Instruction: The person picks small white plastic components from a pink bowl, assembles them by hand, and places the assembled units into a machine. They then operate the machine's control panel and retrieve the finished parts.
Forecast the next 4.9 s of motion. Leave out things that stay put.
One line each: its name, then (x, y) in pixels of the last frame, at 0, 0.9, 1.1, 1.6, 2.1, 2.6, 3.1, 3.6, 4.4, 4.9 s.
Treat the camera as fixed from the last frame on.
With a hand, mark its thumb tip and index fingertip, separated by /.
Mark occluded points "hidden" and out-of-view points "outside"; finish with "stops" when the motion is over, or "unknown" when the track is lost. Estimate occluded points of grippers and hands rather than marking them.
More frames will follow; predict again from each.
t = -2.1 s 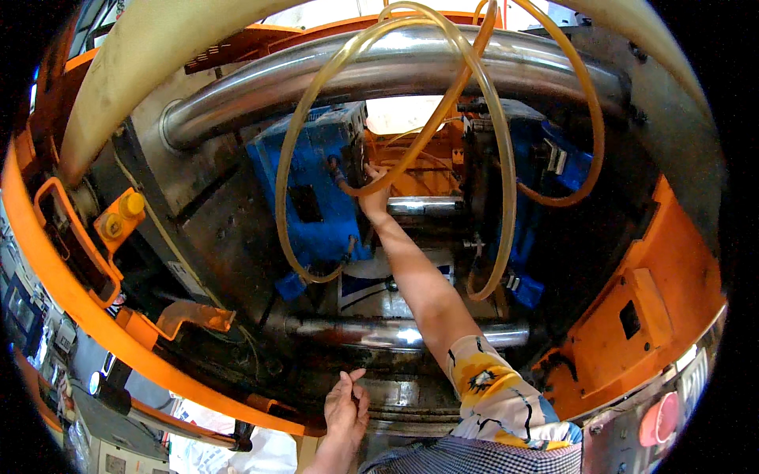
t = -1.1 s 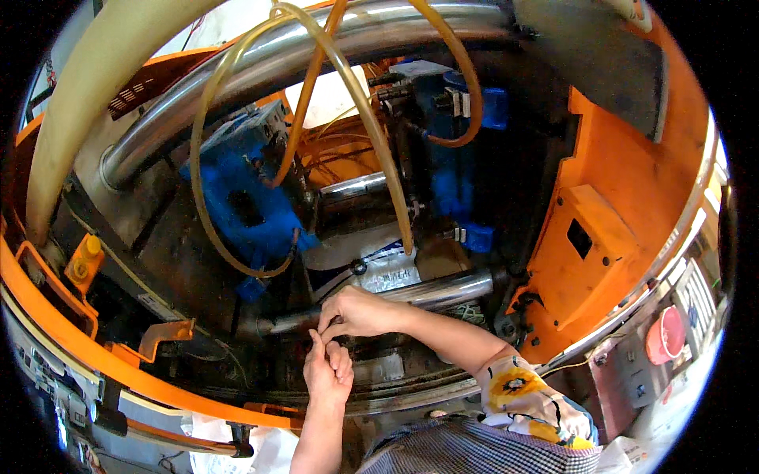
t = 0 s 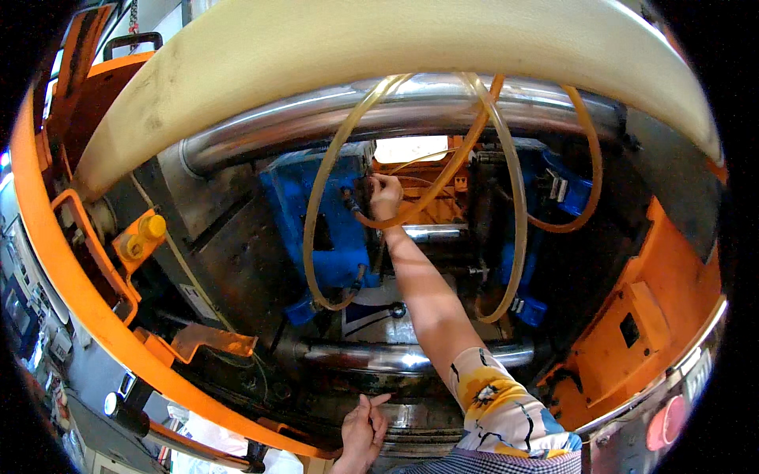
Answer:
orange sliding safety door: (142, 365) (142, 365) (142, 365) (173, 384) (100, 310) (109, 292) (347, 339) (685, 294) hidden hidden
left hand: (361, 396)/(386, 397) (413, 402)/(418, 401) (453, 395)/(458, 396) (335, 467)/(292, 452) (193, 407)/(186, 415) (285, 451)/(297, 462) (490, 467)/(478, 473) (581, 436)/(570, 451) (581, 466)/(579, 453) outside
right hand: (375, 178)/(376, 176) (399, 318)/(391, 312) (485, 407)/(481, 403) (534, 465)/(545, 463) (637, 413)/(645, 409) (598, 445)/(605, 444) (568, 473)/outside (596, 461)/(601, 465) outside outside

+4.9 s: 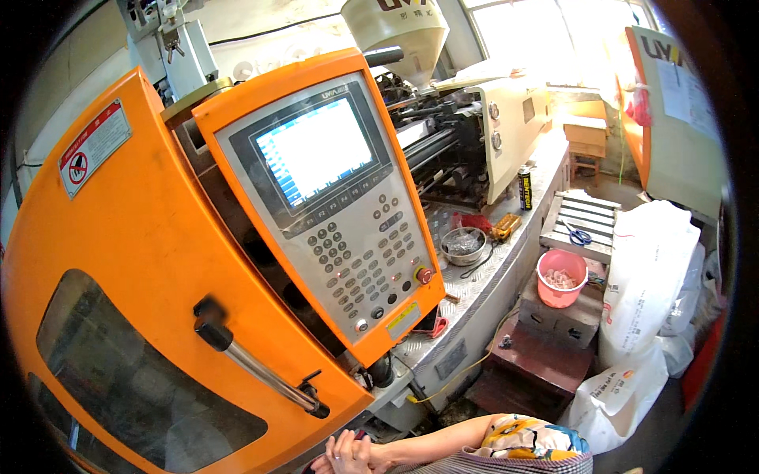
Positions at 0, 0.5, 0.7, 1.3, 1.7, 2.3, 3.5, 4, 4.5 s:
left hand: (390, 460)/(365, 436) (413, 441)/(398, 422) (401, 446)/(384, 430) (357, 455)/(369, 460) (366, 471)/(343, 464) outside unknown
right hand: (332, 459)/(324, 466) (350, 459)/(345, 467) (354, 458)/(350, 466) (363, 466)/outside outside outside outside unknown

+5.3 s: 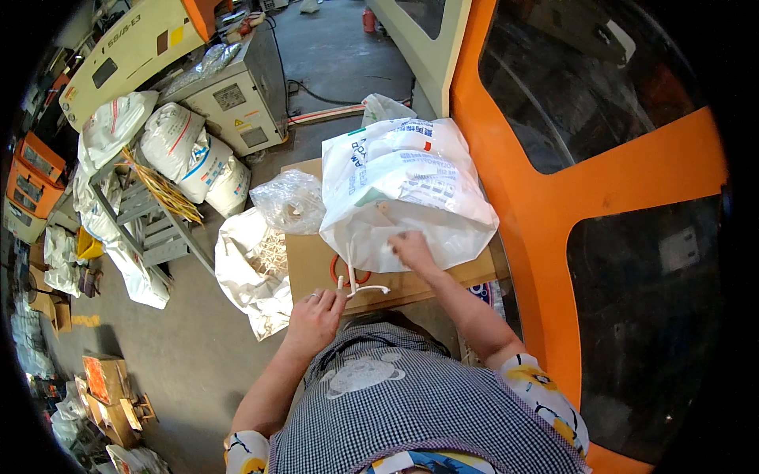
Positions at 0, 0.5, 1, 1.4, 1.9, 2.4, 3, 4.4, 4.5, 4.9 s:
white S-shaped plastic runner: (353, 288) (336, 277) (356, 291) (355, 283) (345, 274) (353, 280) (315, 274) (247, 280) (247, 280) hidden
white plastic disc with stem: (340, 284) (339, 292) (355, 303) (353, 300) (357, 300) (375, 262) hidden hidden hidden hidden
white plastic disc with stem: hidden (341, 319) (343, 318) (344, 318) (346, 318) (344, 299) (341, 275) (415, 240) (415, 240) hidden
left hand: (336, 303)/(339, 296) (326, 276)/(337, 288) (335, 293)/(337, 282) (341, 291)/(341, 286) (337, 276)/(347, 289) (334, 281)/(339, 280) (306, 274)/(318, 273) (250, 284)/(255, 289) (244, 276)/(249, 281) (379, 325)/(391, 309)
right hand: (390, 237)/(391, 248) (355, 292)/(342, 281) (356, 297)/(352, 288) (361, 289)/(355, 274) (366, 316)/(346, 291) (383, 249)/(381, 269) (350, 285)/(344, 272) (413, 233)/(403, 237) (420, 224)/(411, 224) (392, 278)/(382, 271)

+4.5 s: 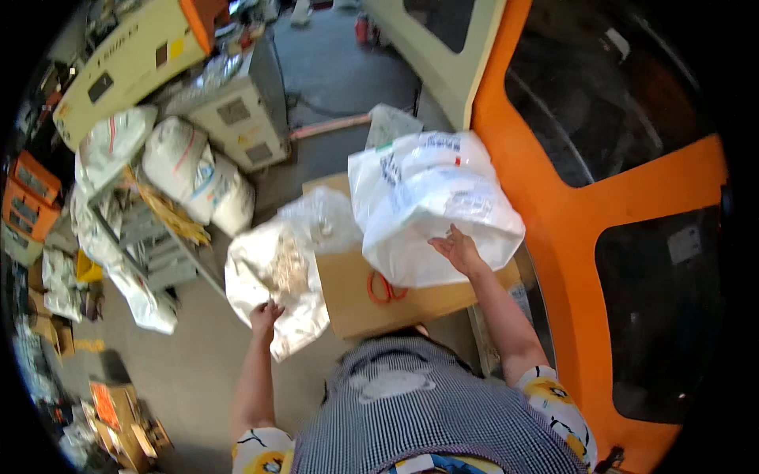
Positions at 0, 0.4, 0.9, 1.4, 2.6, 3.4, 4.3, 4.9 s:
orange sliding safety door: (634, 237) (634, 237) (634, 237) hidden hidden hidden (641, 175) (636, 135)
left hand: (272, 300)/(277, 305) (431, 340)/(442, 323) (502, 352)/(499, 345) outside/(625, 459) (619, 468)/(611, 466) (623, 450)/(616, 448) (617, 257)/(608, 258) (629, 313)/(640, 293)
right hand: (453, 237)/(441, 237) (435, 292)/(423, 286) (522, 376)/(510, 359) (545, 463)/(539, 467) (530, 456)/(519, 468) (530, 442)/(524, 453) (593, 369)/(599, 357) (598, 371)/(599, 367)

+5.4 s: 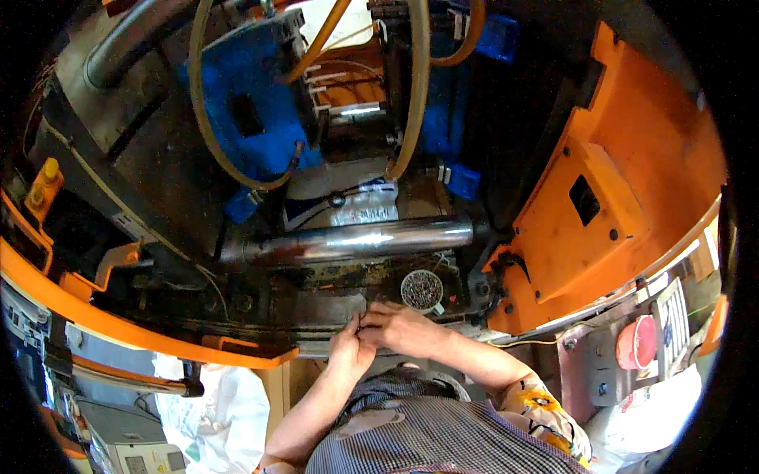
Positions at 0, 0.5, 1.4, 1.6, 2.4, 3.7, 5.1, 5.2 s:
white plastic runner with four discs: (315, 85) (315, 85) (300, 95) (281, 245) outside outside outside outside
left hand: (352, 314)/(364, 309) (326, 334)/(334, 333) (322, 366)/(334, 363) (327, 377)/(339, 377) (334, 443)/(341, 440) outside outside outside
right hand: (380, 342)/(367, 333) (322, 128)/(322, 123) (336, 96)/(334, 95) (305, 233)/(292, 230) outside outside outside outside

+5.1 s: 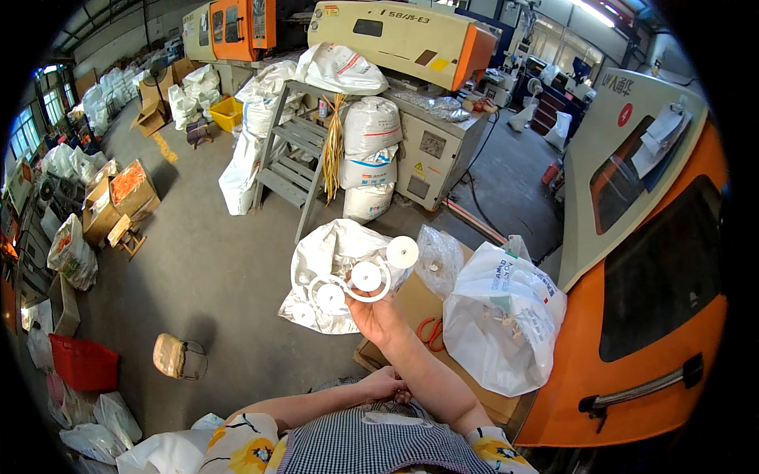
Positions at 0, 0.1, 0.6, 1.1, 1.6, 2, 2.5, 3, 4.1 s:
white plastic runner with four discs: (349, 286) (351, 283) (415, 306) (447, 335) (487, 388) hidden hidden hidden hidden
left hand: (414, 384)/(416, 388) (414, 383)/(416, 388) (416, 386)/(419, 394) (421, 371)/(423, 376) (517, 448)/(507, 454) outside outside outside (585, 469)/outside
right hand: (363, 278)/(360, 266) (368, 277)/(362, 265) (431, 305)/(427, 306) (432, 335)/(434, 332) (513, 466)/(519, 462) outside unknown

